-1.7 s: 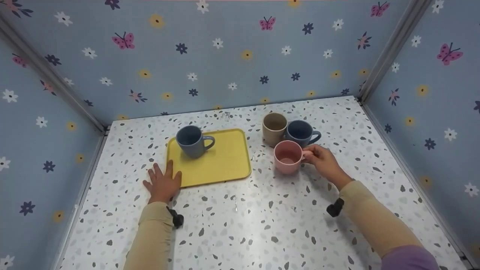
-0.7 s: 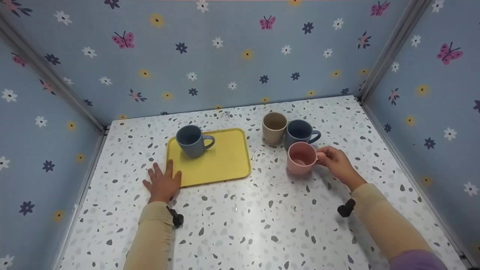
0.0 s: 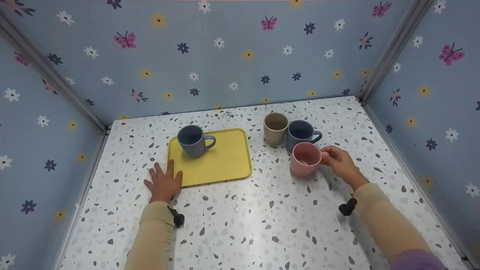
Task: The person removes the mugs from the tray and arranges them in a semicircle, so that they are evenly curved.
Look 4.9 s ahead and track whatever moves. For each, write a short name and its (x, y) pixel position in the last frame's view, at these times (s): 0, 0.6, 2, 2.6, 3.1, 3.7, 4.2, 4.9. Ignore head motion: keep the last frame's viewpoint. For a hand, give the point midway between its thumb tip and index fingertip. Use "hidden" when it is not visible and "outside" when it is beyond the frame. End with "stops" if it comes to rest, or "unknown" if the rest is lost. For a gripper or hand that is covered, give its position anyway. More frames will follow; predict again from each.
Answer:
right hand: (314, 150) (315, 149) (305, 116) (263, 105) (234, 114) (214, 127) (206, 132) (200, 138)

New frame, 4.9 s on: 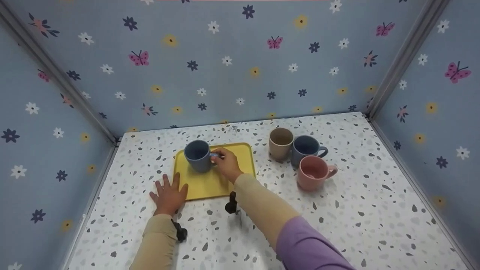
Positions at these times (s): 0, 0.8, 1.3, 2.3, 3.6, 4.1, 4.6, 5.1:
blue mug: (199, 156) (206, 161) (212, 162) (232, 158) (261, 172) (271, 179) (279, 182) (286, 184)
right hand: (206, 152) (215, 155) (222, 156) (243, 152) (272, 169) (283, 178) (290, 181) (296, 183)

